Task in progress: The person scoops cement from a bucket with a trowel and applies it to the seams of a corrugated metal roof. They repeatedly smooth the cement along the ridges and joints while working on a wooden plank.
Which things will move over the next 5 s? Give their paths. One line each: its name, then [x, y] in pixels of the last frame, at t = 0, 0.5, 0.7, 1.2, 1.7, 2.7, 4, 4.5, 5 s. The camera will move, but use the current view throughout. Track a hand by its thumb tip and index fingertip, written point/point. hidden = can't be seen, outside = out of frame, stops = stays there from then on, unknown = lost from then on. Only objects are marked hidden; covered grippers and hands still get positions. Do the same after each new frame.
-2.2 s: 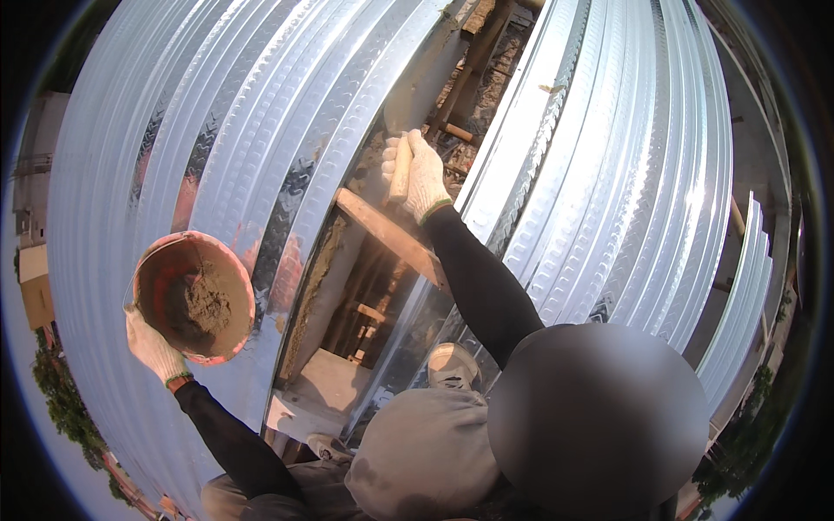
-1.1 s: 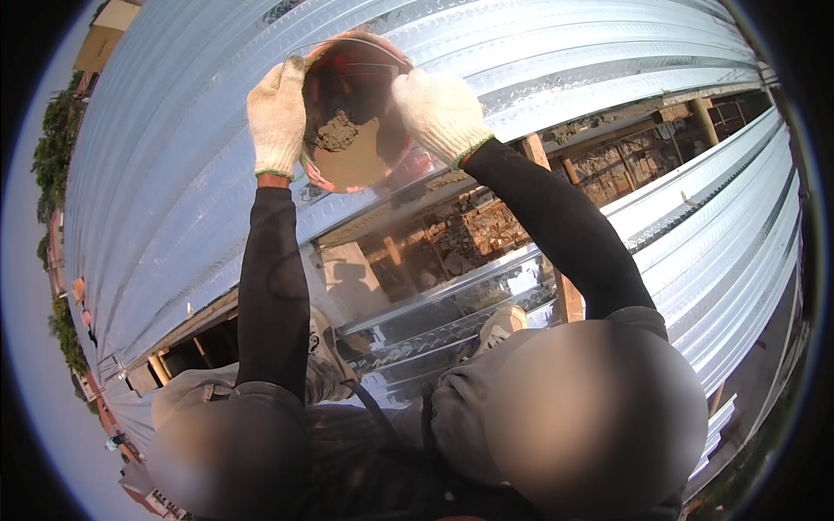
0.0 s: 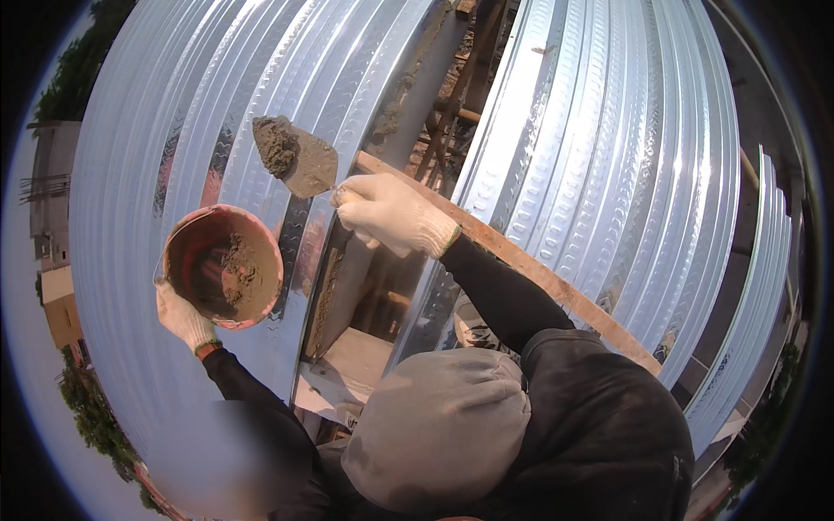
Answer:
wooden-handled trowel: [317, 176] [475, 66] [441, 76] [378, 60] [388, 46] [377, 57] [400, 115] [418, 92] [448, 34]
right hand: [343, 209]/[350, 217] [437, 72]/[446, 79] [413, 93]/[422, 97] [392, 51]/[376, 66] [401, 42]/[380, 51] [394, 51]/[374, 63] [417, 108]/[396, 124] [424, 91]/[420, 110] [449, 32]/[454, 53]

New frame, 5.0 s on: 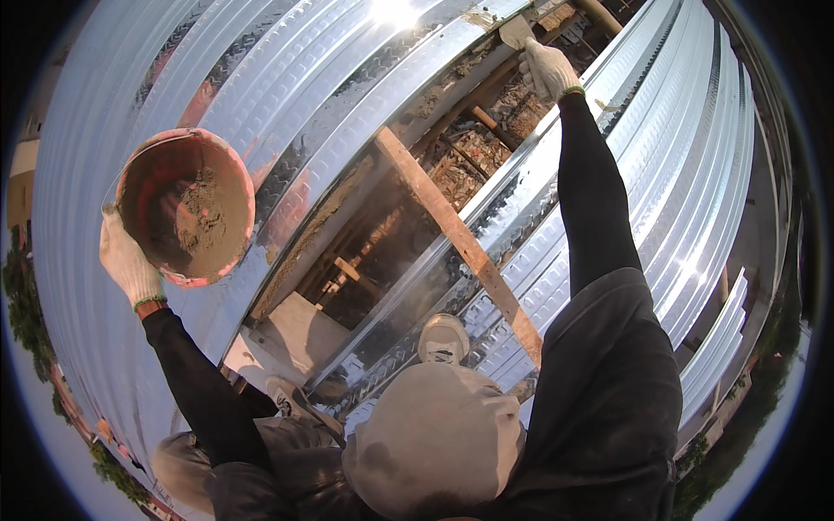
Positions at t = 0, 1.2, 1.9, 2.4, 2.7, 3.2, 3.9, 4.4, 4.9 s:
red cement bucket: [185, 207] [185, 201] [184, 205] [192, 204] [204, 191] [197, 205] [175, 200] stops
wooden-handled trowel: [523, 42] [473, 147] [480, 88] [327, 154] [232, 153] [204, 185] [297, 187] [489, 156] [482, 138]
left hand: [108, 206]/[130, 202] [108, 201]/[128, 198] [109, 190]/[129, 188] [123, 186]/[145, 180] [124, 174]/[140, 178] [132, 176]/[150, 178] [104, 203]/[121, 196] [104, 206]/[122, 202] [106, 210]/[125, 202]
right hand: [525, 41]/[518, 63] [488, 142]/[473, 152] [488, 74]/[493, 74] [343, 202]/[347, 201] [266, 190]/[265, 175] [245, 210]/[245, 200] [329, 236]/[323, 241] [440, 176]/[451, 177] [467, 173]/[476, 175]

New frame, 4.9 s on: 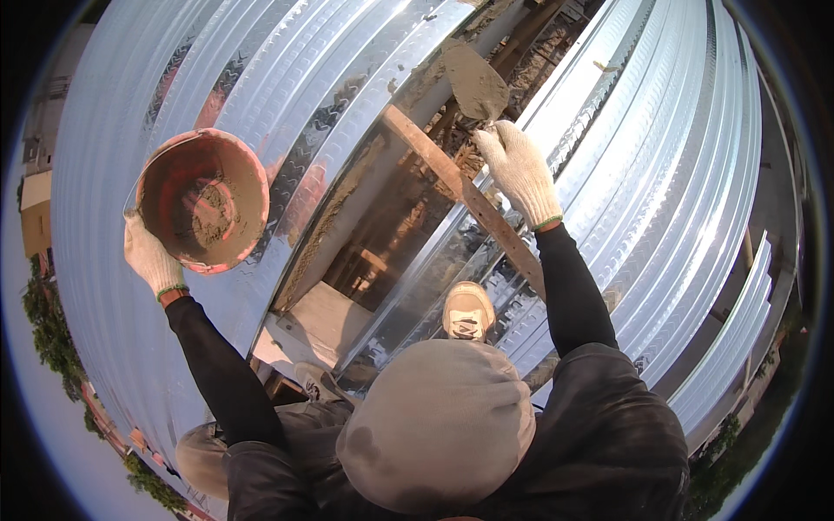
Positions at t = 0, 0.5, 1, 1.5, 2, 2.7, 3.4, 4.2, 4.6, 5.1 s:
red cement bucket: [202, 201] [205, 202] [198, 206] [192, 219] [202, 207] [197, 215] [200, 206] [210, 202] [219, 194] [215, 199]
wooden-handled trowel: [485, 107] [509, 48] [408, 131] [442, 16] [495, 13] [532, 14] [454, 78] [409, 67] [224, 165] [217, 213]
left hand: [130, 214]/[148, 206] [131, 213]/[149, 205] [128, 219]/[146, 213] [124, 232]/[141, 227] [129, 218]/[148, 214] [127, 225]/[142, 220] [126, 207]/[145, 203] [133, 194]/[152, 196] [152, 167]/[169, 166] [152, 176]/[166, 167]
right hand: [474, 141]/[485, 143] [505, 65]/[510, 83] [441, 114]/[419, 108] [455, 20]/[457, 17] [498, 10]/[494, 7] [503, 28]/[512, 30] [437, 81]/[431, 88] [390, 128]/[403, 114] [254, 170]/[250, 160] [256, 218]/[248, 205]

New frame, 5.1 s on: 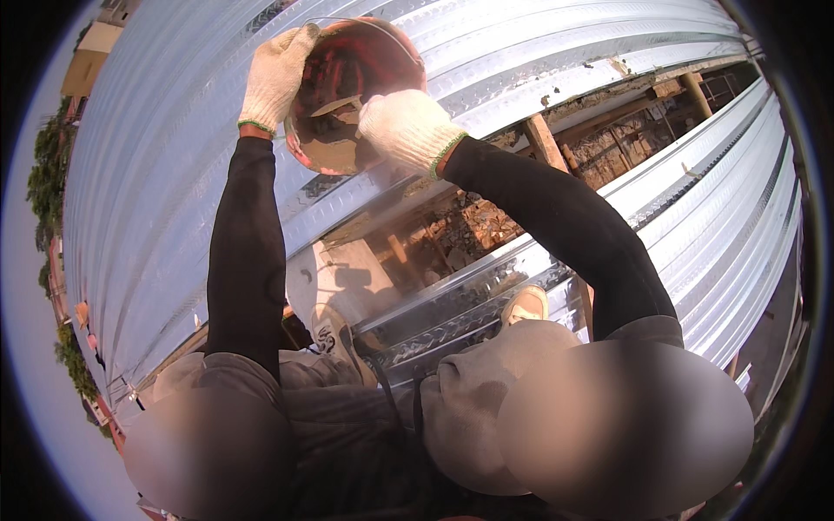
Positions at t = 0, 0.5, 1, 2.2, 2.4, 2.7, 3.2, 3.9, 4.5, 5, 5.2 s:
red cement bucket: [353, 95] [355, 92] [367, 92] [368, 103] [367, 111] [360, 103] [358, 79] stops
wooden-handled trowel: [347, 108] [369, 52] hidden [367, 123] [379, 119] [344, 137] [416, 186] [488, 187] [486, 178] [464, 183] [449, 211]
left hand: [312, 32]/[320, 38] [340, 18]/[343, 30] [365, 2]/[362, 15] [400, 33]/[393, 29] [406, 49]/[406, 48] [385, 33]/[388, 37] outside/[380, 6] outside/[374, 7] outside outside outside/[366, 1]
right hand: [383, 135]/[381, 120] [401, 85]/[401, 74] [409, 44]/[409, 35] [393, 145]/[395, 137] [394, 132]/[402, 133] [345, 155]/[350, 164] [399, 217]/[389, 209] [435, 180]/[447, 186] [505, 170]/[493, 167] [477, 187]/[452, 191] [461, 219]/[429, 219]

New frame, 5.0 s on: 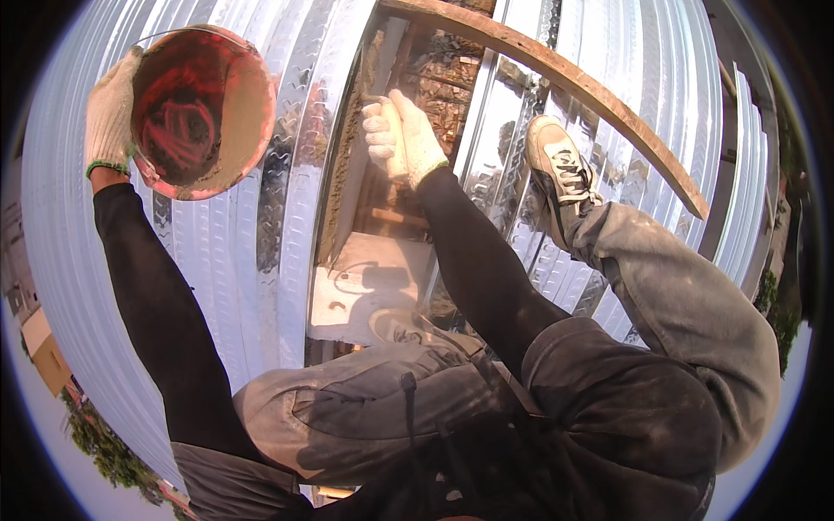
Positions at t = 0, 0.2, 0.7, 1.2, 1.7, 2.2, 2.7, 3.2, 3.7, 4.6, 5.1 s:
wooden-handled trowel: [379, 96] [391, 130] [362, 117] [355, 157] [353, 184] [358, 224] [338, 56] [329, 76] [339, 185] [438, 109] [240, 94]
right hand: [393, 90]/[376, 112] [408, 127]/[381, 152] [377, 109]/[354, 130] [373, 150]/[349, 174] [371, 178]/[346, 204] [363, 230]/[349, 256] [358, 62]/[383, 44] [345, 49]/[353, 27] [358, 176]/[381, 155] [398, 143]/[407, 153] [259, 114]/[269, 98]

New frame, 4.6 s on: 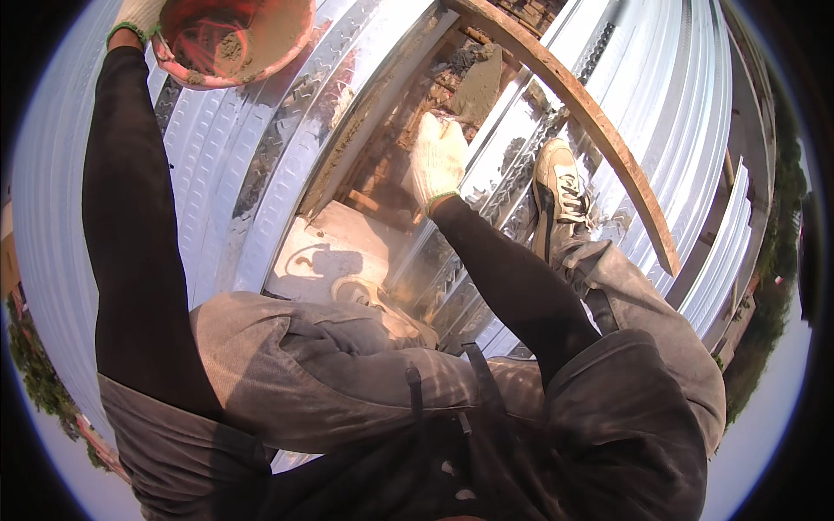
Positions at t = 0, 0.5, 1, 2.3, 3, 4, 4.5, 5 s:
red cement bucket: hidden hidden [222, 45] [258, 25] outside outside outside [202, 55]
wooden-handled trowel: [467, 104] [302, 22] [228, 66] [281, 27] outside outside outside [237, 55]
right hand: [421, 122]/[423, 135] [311, 45]/[326, 36] [240, 94]/[251, 97] [305, 36]/[312, 31] outside/[378, 3] outside outside/[500, 0] [498, 29]/[500, 12]

